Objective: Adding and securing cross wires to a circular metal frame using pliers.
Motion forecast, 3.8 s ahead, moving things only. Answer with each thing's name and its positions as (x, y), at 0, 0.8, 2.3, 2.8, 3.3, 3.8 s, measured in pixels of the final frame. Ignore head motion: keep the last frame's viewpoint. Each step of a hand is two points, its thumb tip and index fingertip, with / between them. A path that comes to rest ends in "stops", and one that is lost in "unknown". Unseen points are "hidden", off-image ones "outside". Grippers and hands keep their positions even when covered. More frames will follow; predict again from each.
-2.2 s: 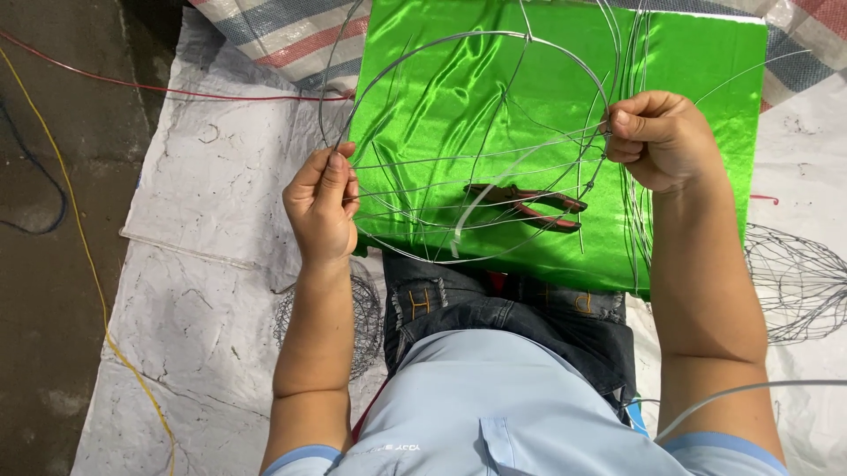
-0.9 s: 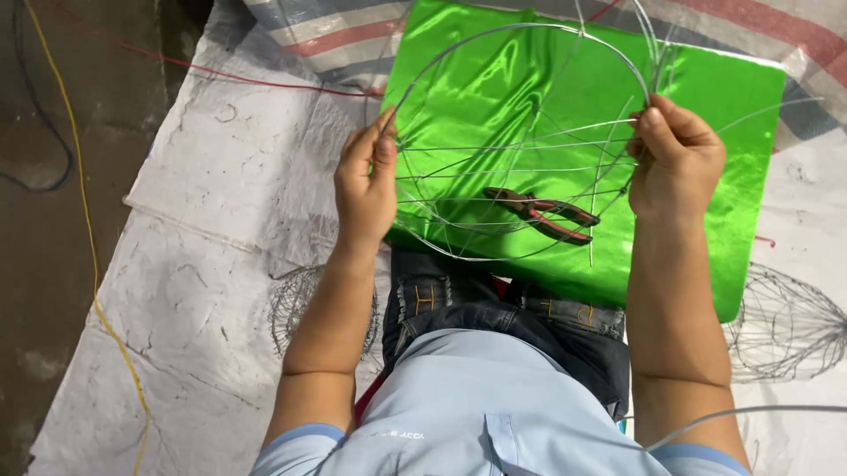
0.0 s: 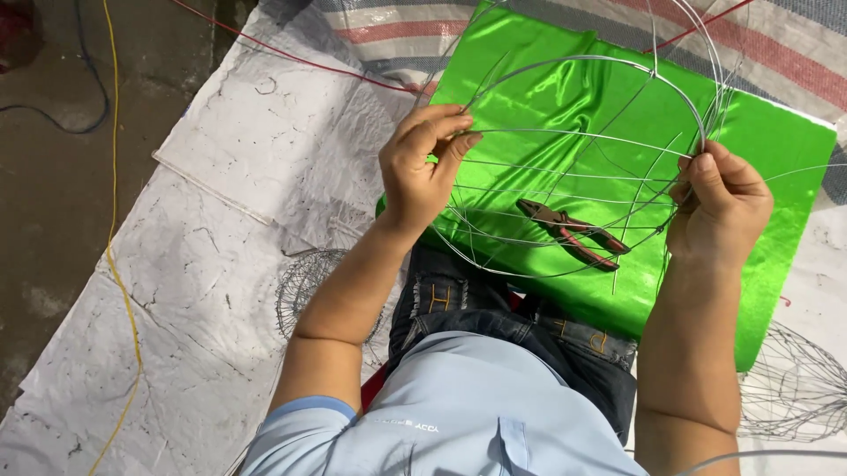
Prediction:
thin metal cross wire: (582, 134) (586, 134) (580, 139) (608, 158) (571, 174) (572, 152)
left hand: (476, 134)/(466, 121) (469, 143)/(469, 135) (464, 151)/(453, 145) (456, 142)/(453, 134) (504, 223)/(486, 185) (462, 152)/(456, 145)
right hand: (705, 157)/(711, 148) (705, 162)/(711, 154) (706, 172)/(715, 159) (713, 172)/(718, 170) (718, 170)/(722, 166) (698, 175)/(706, 167)

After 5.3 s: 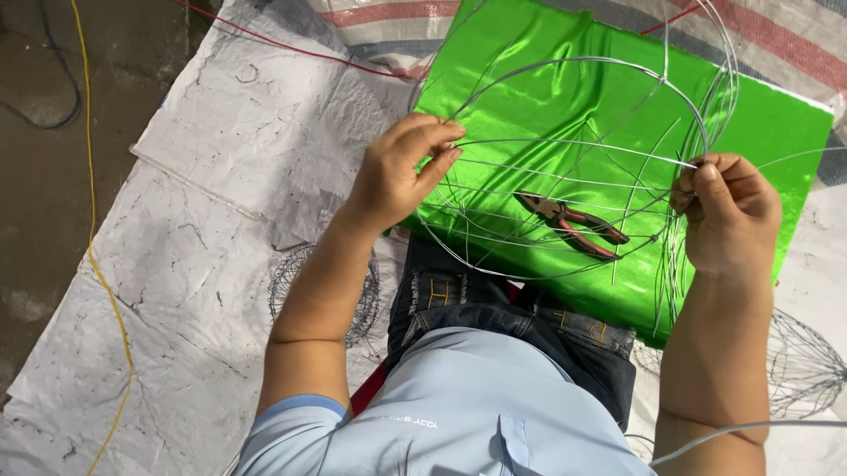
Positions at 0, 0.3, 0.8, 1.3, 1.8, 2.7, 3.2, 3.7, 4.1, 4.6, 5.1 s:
circular metal wire frame: (572, 156) (566, 157) (562, 159) (557, 160) (550, 168) (549, 170) (558, 176) (603, 147) (607, 146) (610, 148) (615, 150)
thin metal cross wire: (572, 141) (569, 141) (565, 148) (567, 155) (559, 164) (554, 172) (571, 183) hidden hidden hidden hidden
left hand: (457, 151)/(455, 134) (449, 136)/(448, 126) (435, 129)/(446, 123) (450, 148)/(447, 140) (438, 140)/(441, 140) (438, 147)/(435, 151) (460, 178)/(444, 169) (508, 165)/(505, 156) (498, 158)/(513, 107) (511, 165)/(530, 138) (516, 162)/(526, 153)
right hand: (705, 168)/(703, 166) (700, 169)/(699, 166) (690, 180)/(690, 172) (692, 182)/(687, 174) (680, 199)/(676, 187) (689, 212)/(686, 202) (714, 216)/(719, 192) (534, 161)/(529, 155) (559, 154)/(553, 150) (563, 155)/(563, 155) (563, 170)/(558, 167)

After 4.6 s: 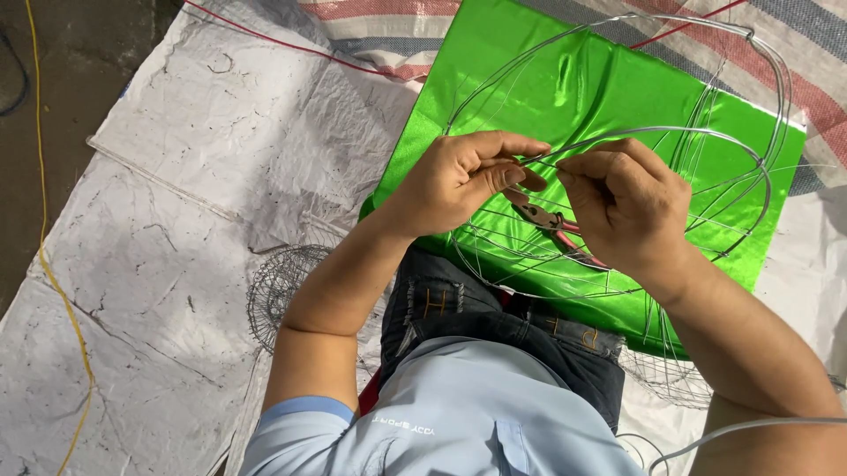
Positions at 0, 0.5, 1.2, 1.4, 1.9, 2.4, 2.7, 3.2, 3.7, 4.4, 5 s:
circular metal wire frame: (622, 161) (626, 163) (644, 173) (649, 171) (649, 172) (670, 179) (670, 198) (666, 205) (662, 208) (638, 208) (632, 197)
left hand: (523, 175)/(543, 148) (527, 172)/(539, 163) (542, 184)/(552, 168) (548, 200)/(569, 171) (540, 211)/(575, 194) (556, 222)/(590, 209) (568, 220)/(603, 213) (588, 219)/(613, 206) (595, 218)/(614, 200) (593, 198)/(635, 183) (531, 108)/(537, 107)
right hand: (570, 166)/(572, 166) (569, 180)/(567, 177) (589, 188)/(579, 185) (596, 190)/(587, 188) (601, 208)/(593, 204) (617, 210)/(608, 214) (615, 201)/(618, 206) (624, 196)/(624, 214) (633, 199)/(638, 215) (625, 198)/(642, 208) (815, 235)/outside

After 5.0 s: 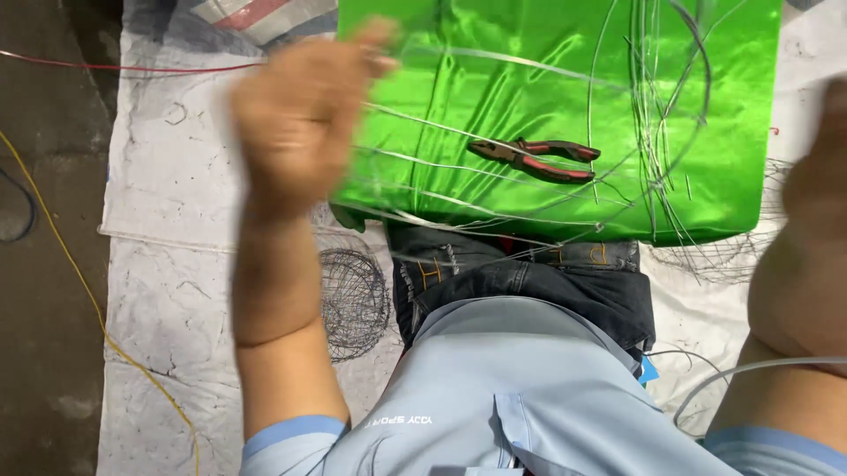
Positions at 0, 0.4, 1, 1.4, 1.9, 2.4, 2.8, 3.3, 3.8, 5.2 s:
circular metal wire frame: (516, 119) (449, 92) (361, 57) (391, 60) (413, 62) (428, 90) (427, 88) (423, 89) (421, 96) (450, 76)
red and black pliers: (529, 157) (535, 159) (520, 174) (516, 175) (514, 238) (524, 280) (530, 273) (521, 273) (516, 246) (623, 134)
right hand: (770, 85)/(827, 38) (566, 170)/(572, 137) (532, 190)/(537, 186) (524, 208)/(500, 192) (530, 259)/(491, 254) (550, 283)/(495, 282) (547, 266)/(503, 271) (540, 279)/(506, 277) (509, 272)/(498, 273) (630, 152)/(620, 111)

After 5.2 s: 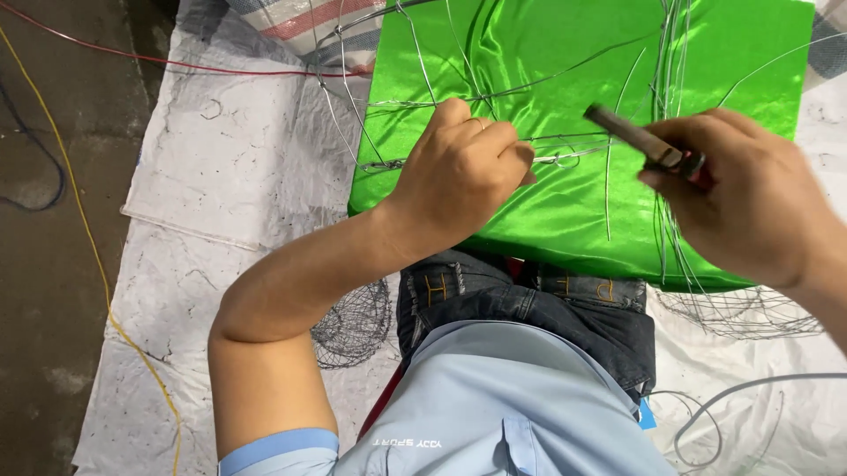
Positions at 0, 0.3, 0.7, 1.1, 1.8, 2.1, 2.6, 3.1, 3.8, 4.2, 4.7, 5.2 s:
circular metal wire frame: (490, 86) (501, 73) (516, 55) (516, 55) (491, 106) (489, 118) (494, 120) (496, 114) (495, 109) (494, 104) (502, 110) (513, 122)
red and black pliers: (659, 151) (605, 122) (641, 35) (659, 41) (654, 102) (663, 101) (672, 100) (668, 106) (661, 111) (669, 109) (670, 117) (766, 286)
left hand: (519, 150)/(504, 173) (541, 99)/(524, 122) (602, 121)/(586, 91) (604, 116)/(591, 112) (584, 158)/(583, 166) (587, 149)/(583, 161) (595, 144)/(594, 143) (590, 129)/(593, 140) (579, 126)/(597, 125) (578, 149)/(607, 131) (594, 154)/(607, 147) (632, 203)/(639, 179)
right hand: (662, 173)/(655, 132) (591, 136)/(600, 113) (604, 79)/(603, 67) (615, 80)/(611, 68) (602, 144)/(603, 126) (613, 135)/(620, 115) (624, 129)/(628, 107) (617, 147)/(612, 110) (607, 157)/(599, 107) (617, 149)/(612, 107) (627, 168)/(615, 118) (765, 345)/(722, 283)

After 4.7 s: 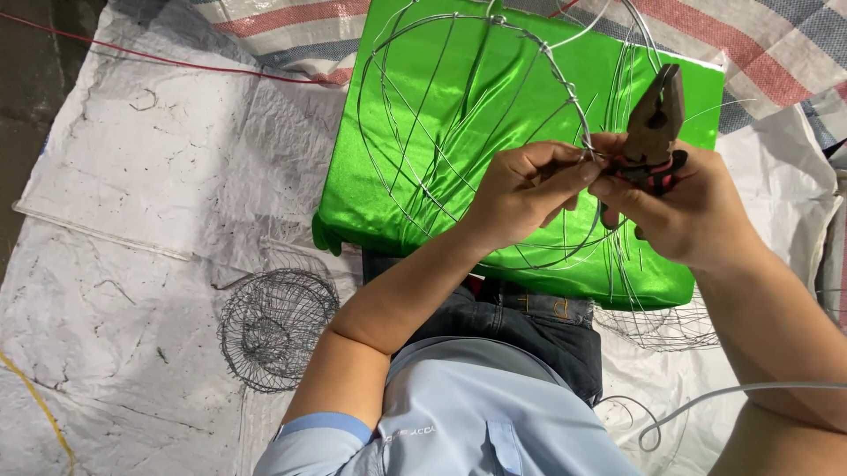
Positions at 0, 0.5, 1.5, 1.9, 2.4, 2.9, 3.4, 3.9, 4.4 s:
circular metal wire frame: (496, 130) (513, 142) (450, 135) (421, 156) (431, 146) (495, 146) (486, 143) (438, 157) (422, 159)
red and black pliers: (646, 152) (704, 297) (633, 293) (633, 319) (638, 324) (642, 326) (627, 320) (616, 332) (611, 331)
left hand: (587, 179)/(595, 173) (622, 225)/(630, 204) (572, 242)/(575, 237) (562, 260)/(567, 262) (564, 258)/(568, 261) (562, 271)/(565, 272) (558, 260)/(564, 262) (563, 263)/(574, 265) (566, 253)/(572, 262)
right hand: (606, 193)/(598, 148) (707, 346)/(668, 294) (640, 316)/(620, 334) (662, 360)/(625, 364) (672, 379)/(622, 368) (661, 358)/(620, 369) (637, 336)/(614, 372) (615, 355)/(603, 387) (613, 354)/(584, 379)

